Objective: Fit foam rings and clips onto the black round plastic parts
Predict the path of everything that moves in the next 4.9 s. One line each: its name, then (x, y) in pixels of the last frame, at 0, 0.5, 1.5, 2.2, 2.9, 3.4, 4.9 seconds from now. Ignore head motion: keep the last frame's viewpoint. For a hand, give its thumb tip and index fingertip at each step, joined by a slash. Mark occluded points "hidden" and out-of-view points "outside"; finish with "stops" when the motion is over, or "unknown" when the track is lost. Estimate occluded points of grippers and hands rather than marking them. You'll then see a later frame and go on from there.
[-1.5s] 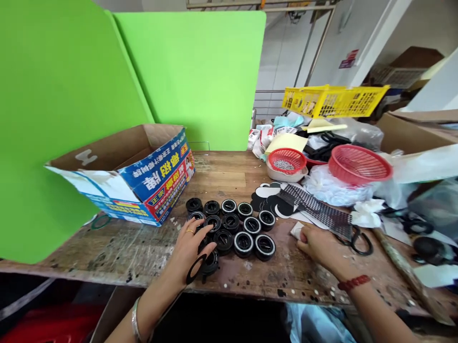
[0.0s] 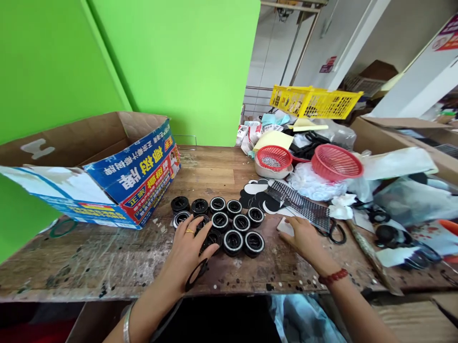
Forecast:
white foam ring: hidden (288, 228) (230, 238) (212, 240) stops
white foam ring: hidden hidden hidden hidden hidden (289, 229) (199, 220)
left hand: (213, 242)/(212, 223) (207, 244)/(209, 228) (196, 260)/(198, 241) (204, 263)/(205, 244) (208, 256)/(209, 236) unknown
right hand: (279, 229)/(280, 223) (341, 295)/(341, 288) (238, 229)/(236, 231) (217, 245)/(215, 239) (285, 232)/(283, 222) (342, 297)/(335, 287) (204, 213)/(195, 215)

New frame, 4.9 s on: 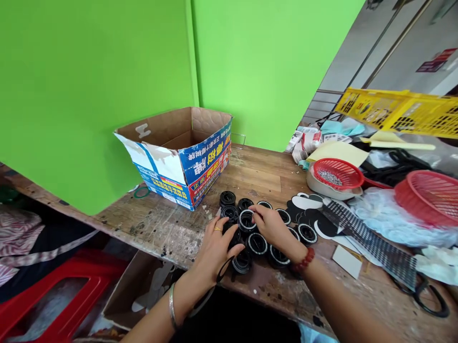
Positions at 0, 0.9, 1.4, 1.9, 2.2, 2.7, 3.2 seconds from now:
white square backing card: (347, 261) (347, 261) (347, 261) (422, 334) (402, 321) stops
white foam ring: hidden hidden hidden (418, 328) (357, 296) (260, 245) (242, 257)
left hand: (238, 244)/(238, 226) (248, 240)/(241, 227) (241, 241)/(243, 225) (243, 244)/(243, 230) (239, 243)/(241, 230) (222, 258)/(227, 243) (223, 277)/(235, 256)
right hand: (255, 214)/(245, 213) (258, 227)/(251, 228) (351, 265)/(344, 259) (433, 327)/(423, 323) (410, 304)/(397, 302) (282, 249)/(276, 251) (253, 256)/(243, 250)

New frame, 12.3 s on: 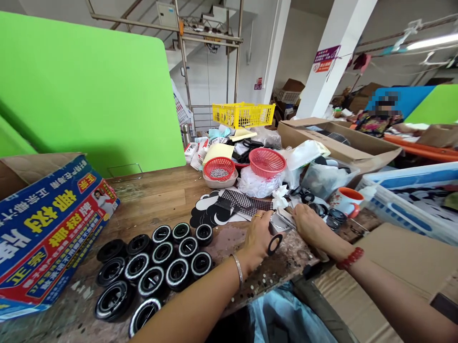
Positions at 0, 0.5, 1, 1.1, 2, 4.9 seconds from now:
tall stack of white ring cards: (281, 222) (276, 230) (272, 229) (271, 230) (267, 232) (267, 232)
white foam ring: hidden hidden hidden hidden (261, 274) (106, 305)
left hand: (283, 234)/(277, 215) (279, 235)/(276, 222) (273, 245)/(268, 212) (270, 245)/(267, 212) (235, 301)/(246, 287) unknown
right hand: (297, 217)/(294, 221) (291, 228)/(285, 227) unknown

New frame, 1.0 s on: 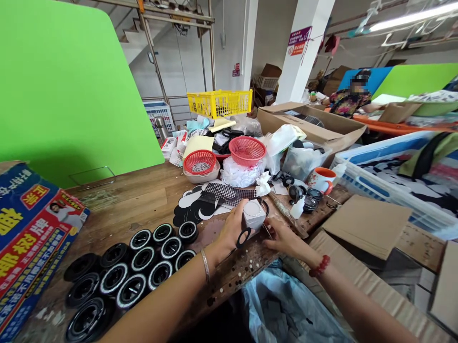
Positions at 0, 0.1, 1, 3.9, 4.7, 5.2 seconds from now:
white square backing card: hidden hidden (248, 259) hidden outside (245, 264)
white foam ring: hidden hidden (247, 260) (79, 327) (83, 321) (83, 321)
left hand: (255, 232)/(249, 200) (253, 232)/(248, 200) (222, 292)/(232, 276) unknown

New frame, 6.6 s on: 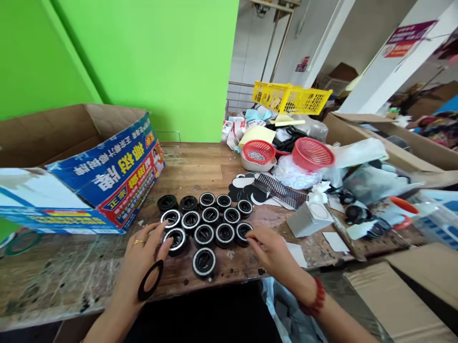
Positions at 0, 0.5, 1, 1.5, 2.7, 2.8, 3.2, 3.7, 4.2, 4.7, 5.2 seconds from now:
white foam ring: (318, 211) (318, 211) (319, 209) (187, 200) stops
left hand: (168, 239)/(167, 221) (251, 253)/(256, 235) (198, 243)/(203, 229) (175, 215)/(176, 204) (178, 226)/(176, 210) (187, 227)/(185, 211) (218, 233)/(219, 222) (218, 249)/(222, 236) (208, 254)/(213, 240) (206, 258)/(211, 245) (206, 262)/(210, 247)
right hand: (249, 237)/(243, 241) (317, 216)/(321, 217) (312, 205)/(318, 211) (193, 201)/(191, 207) (295, 209)/(296, 201) (312, 214)/(312, 206) (292, 262)/(287, 242) (326, 307)/(322, 301) (344, 267)/(330, 262) (328, 245)/(328, 235) (303, 275)/(289, 247)

